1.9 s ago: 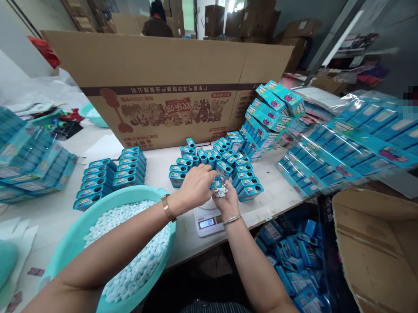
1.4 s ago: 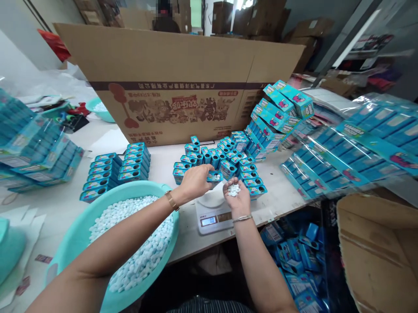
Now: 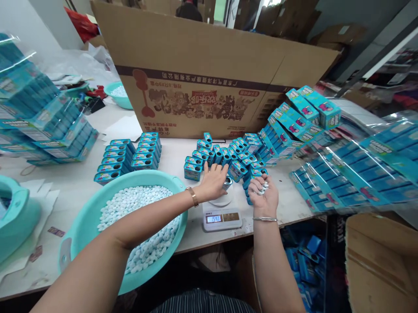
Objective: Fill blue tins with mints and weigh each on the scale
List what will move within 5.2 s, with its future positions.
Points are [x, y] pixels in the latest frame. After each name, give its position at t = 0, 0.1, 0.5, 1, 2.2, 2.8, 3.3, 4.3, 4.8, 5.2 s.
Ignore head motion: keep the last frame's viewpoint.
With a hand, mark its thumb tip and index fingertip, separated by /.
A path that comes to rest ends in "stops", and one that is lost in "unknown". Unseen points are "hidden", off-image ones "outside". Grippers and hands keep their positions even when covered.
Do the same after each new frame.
blue mint tin: [225, 181] [225, 182] [220, 185] [189, 169] stops
blue mint tin: [142, 164] [142, 164] [142, 164] [142, 164] [143, 157] [224, 183] [221, 188] [220, 187] [222, 186] [233, 179]
blue mint tin: [143, 156] [143, 156] [143, 156] [143, 156] [144, 150] [223, 191] [205, 188] [155, 192] [149, 194] [149, 194]
handful of white mints: [263, 188] [260, 184] [256, 188] [254, 190] [257, 193] [265, 197] [268, 194] [258, 184] [246, 196] [238, 191]
left hand: [226, 192]/[229, 167] [225, 192]/[226, 168] [215, 186]/[217, 181] [189, 170]/[191, 170] [142, 165]/[143, 149] [218, 194]/[226, 179] [205, 194]/[214, 180] [158, 199]/[160, 180] [219, 189]/[221, 178] [226, 182]/[235, 177]
right hand: [265, 174]/[266, 178] [263, 171]/[263, 175] [257, 174]/[258, 177] [254, 177]/[255, 181] [257, 182]/[259, 185] [267, 184]/[268, 188] [268, 182]/[271, 185] [260, 171]/[260, 174] [251, 185]/[253, 188] [239, 182]/[242, 183]

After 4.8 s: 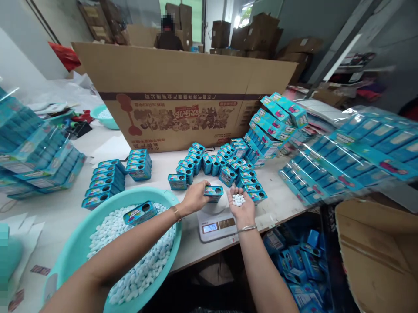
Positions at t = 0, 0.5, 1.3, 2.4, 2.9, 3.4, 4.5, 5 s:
blue mint tin: [213, 193] [221, 185] [198, 185] [180, 187] stops
blue mint tin: [140, 213] [140, 213] [140, 213] [140, 213] [146, 203] [213, 192] [217, 187] [218, 187]
handful of white mints: [238, 200] [230, 196] [239, 197] [254, 197] [253, 198] [259, 201] [234, 174] [228, 177]
left hand: [211, 197]/[212, 186] [215, 189]/[224, 183] [196, 188]/[195, 179] [142, 210]/[134, 190] [152, 208]/[150, 196] [212, 202]/[207, 173] [222, 195]/[220, 178] [223, 191]/[223, 182]
right hand: [242, 188]/[244, 191] [230, 186]/[233, 187] [239, 186]/[242, 189] [255, 187]/[258, 189] [251, 188]/[255, 189] [257, 189]/[260, 191] [238, 160]/[233, 167] [231, 163]/[227, 170]

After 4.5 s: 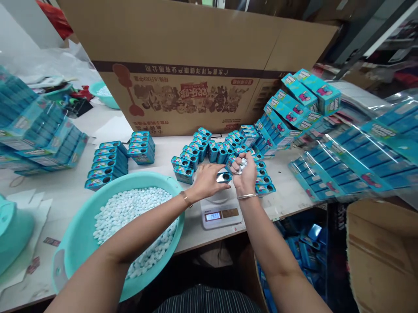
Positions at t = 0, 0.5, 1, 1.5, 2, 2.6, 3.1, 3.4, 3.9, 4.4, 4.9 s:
blue mint tin: [223, 177] [224, 177] [218, 184] [218, 184] [219, 181] [237, 185] [238, 180] [234, 180] [227, 175] [221, 184] [220, 184]
handful of white mints: [242, 165] [236, 167] [269, 177] [271, 185] [248, 187] [235, 188] [236, 188] [236, 188] [242, 188] [261, 191] [261, 190]
left hand: [228, 186]/[226, 167] [229, 182]/[229, 172] [203, 184]/[198, 163] [188, 194]/[186, 177] [215, 189]/[212, 168] [231, 188]/[237, 186] [229, 183]/[241, 174] [228, 185]/[236, 176] [223, 181]/[226, 170] [220, 187]/[207, 153] [211, 185]/[200, 153]
right hand: [249, 149]/[243, 157] [241, 153]/[236, 160] [268, 169]/[272, 174] [271, 177]/[274, 183] [254, 182]/[254, 181] [232, 179]/[233, 178] [237, 180]/[239, 177] [237, 180]/[239, 179] [246, 181]/[247, 180] [263, 181]/[264, 184] [266, 181]/[266, 182]

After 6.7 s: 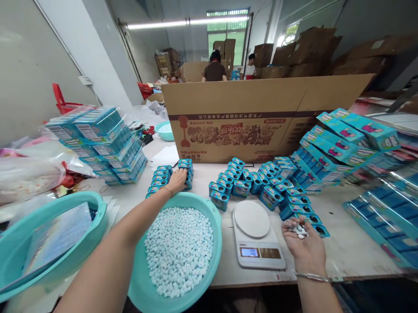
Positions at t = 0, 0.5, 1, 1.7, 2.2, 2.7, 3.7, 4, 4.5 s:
blue mint tin: [184, 183] [229, 183] [260, 210] [257, 210] [260, 207] [260, 207] [274, 214] [275, 209] [275, 210]
blue mint tin: [184, 174] [226, 187] [251, 216] [193, 214] [190, 216] stops
handful of white mints: [300, 230] [307, 232] [326, 248] [309, 229] [295, 208] [294, 210] [279, 223] stops
left hand: [186, 186]/[187, 172] [227, 192]/[232, 170] [252, 222]/[261, 200] [196, 218]/[195, 195] [263, 217]/[263, 194] [261, 217]/[260, 193] [264, 212]/[271, 212] [267, 210]/[271, 211] [265, 209]/[271, 207]
right hand: [300, 220]/[303, 220] [309, 220]/[312, 223] [326, 232]/[331, 236] [313, 218]/[315, 220] [296, 199]/[298, 200] [298, 201]/[299, 202] [281, 208]/[281, 210] [278, 209]/[281, 210] [281, 211]/[283, 210]

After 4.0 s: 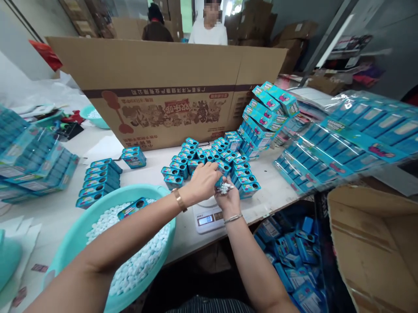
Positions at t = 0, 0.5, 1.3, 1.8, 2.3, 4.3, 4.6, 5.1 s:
blue mint tin: [219, 181] [219, 181] [216, 180] [211, 182] [207, 184] [211, 181] [208, 184] [202, 185]
handful of white mints: [226, 187] [226, 189] [225, 188] [241, 190] [255, 190] [236, 191] [249, 191] [253, 190]
left hand: [213, 184]/[217, 183] [210, 183]/[216, 180] [210, 182]/[215, 178] [212, 187]/[207, 176] [193, 187]/[183, 166] [213, 185]/[210, 174] [213, 192]/[199, 161] [203, 182]/[176, 149]
right hand: [225, 180]/[226, 180] [228, 181]/[228, 180] [227, 180]/[227, 179] [244, 181]/[244, 182] [258, 181]/[256, 182] [239, 181]/[239, 184] [250, 181]/[251, 183] [255, 180]/[255, 183]

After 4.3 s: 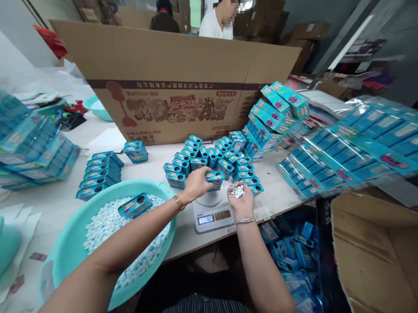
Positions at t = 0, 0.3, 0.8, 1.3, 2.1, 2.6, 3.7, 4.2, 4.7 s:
blue mint tin: [214, 179] [211, 182] [206, 183] [213, 181] [224, 181] [216, 177] [212, 185] stops
handful of white mints: [238, 190] [251, 192] [256, 191] [253, 190] [230, 189] hidden [262, 213] [264, 216] [248, 208]
left hand: [216, 184]/[213, 172] [215, 190]/[203, 158] [206, 180]/[182, 144] [217, 189]/[212, 158] [215, 183]/[225, 179] [212, 183]/[215, 171] unknown
right hand: [242, 181]/[242, 184] [254, 181]/[254, 184] [259, 181]/[258, 184] [255, 178]/[256, 183] [235, 180]/[234, 184] unknown

